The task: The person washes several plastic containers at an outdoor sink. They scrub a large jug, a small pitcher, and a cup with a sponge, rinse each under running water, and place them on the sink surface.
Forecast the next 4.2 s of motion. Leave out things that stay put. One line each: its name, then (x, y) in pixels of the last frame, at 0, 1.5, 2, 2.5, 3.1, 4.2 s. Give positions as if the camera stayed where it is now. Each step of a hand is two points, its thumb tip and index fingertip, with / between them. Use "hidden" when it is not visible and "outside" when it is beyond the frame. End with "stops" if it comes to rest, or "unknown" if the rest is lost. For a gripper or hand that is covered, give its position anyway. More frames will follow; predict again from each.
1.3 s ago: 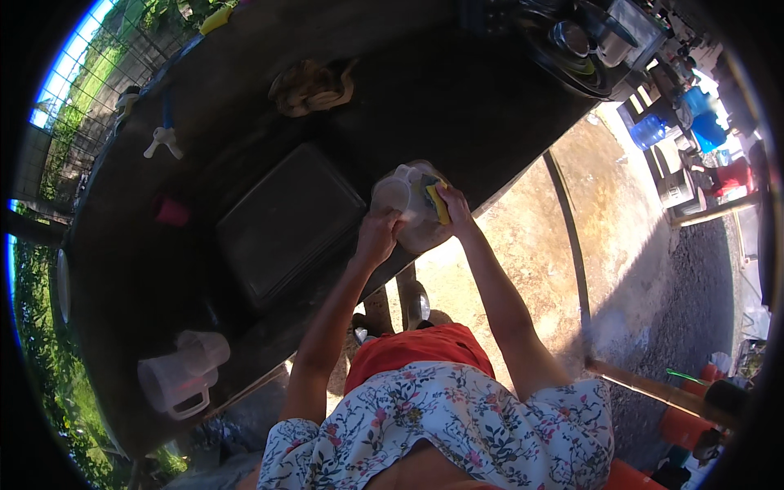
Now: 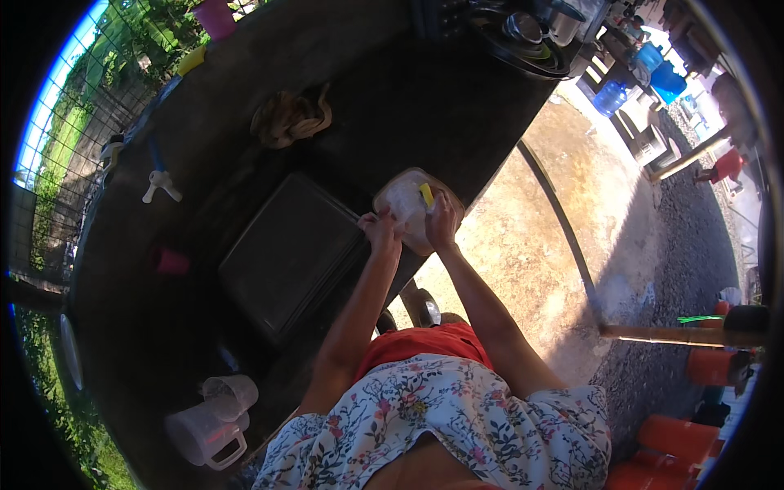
small clear plastic measuring cup: (407, 208) (426, 209) (420, 223) (422, 214) (411, 225) (421, 217)
yellow and green sponge: (428, 195) (454, 203) (424, 193) (408, 205) hidden (417, 207)
left hand: (391, 210)/(371, 212) (406, 200)/(415, 196) (413, 217)/(415, 210) (390, 202)/(412, 199) (402, 223)/(407, 218) (410, 211)/(409, 207)
right hand: (432, 206)/(432, 187) (454, 193)/(438, 188) (426, 215)/(419, 196) (406, 216)/(407, 206) (407, 204)/(402, 190) (420, 216)/(419, 198)

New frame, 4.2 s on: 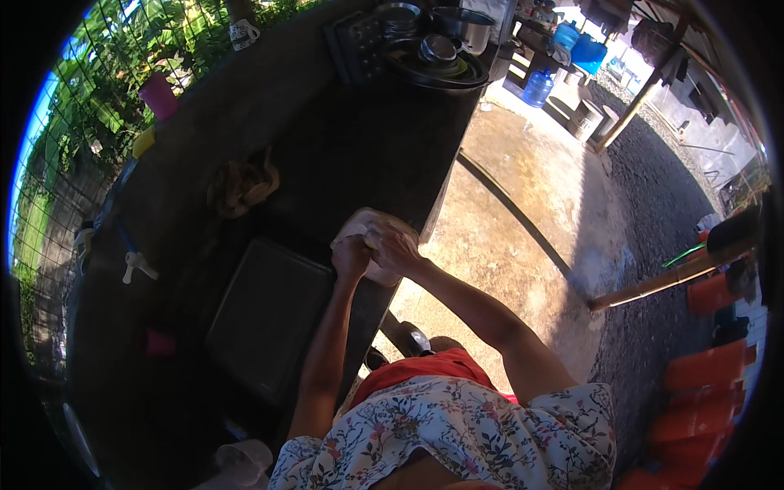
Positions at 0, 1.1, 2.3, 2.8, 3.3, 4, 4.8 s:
small clear plastic measuring cup: (377, 251) (377, 256) (358, 239) (365, 246) (362, 250) (362, 246) (317, 281)
yellow and green sponge: (371, 243) (363, 224) (391, 236) (375, 236) (361, 259) (365, 249) (368, 239)
left hand: (366, 248)/(365, 244) (361, 258)/(374, 249) (350, 229)/(339, 225) (358, 233)/(348, 230) (347, 234)/(355, 231) (354, 230)/(342, 239) (297, 273)/(301, 273)
right hand: (376, 250)/(370, 233) (376, 232)/(373, 221) (375, 250)/(384, 236) (358, 254)/(354, 240) (367, 267)/(362, 254) (350, 246)/(349, 231) (367, 255)/(361, 254)

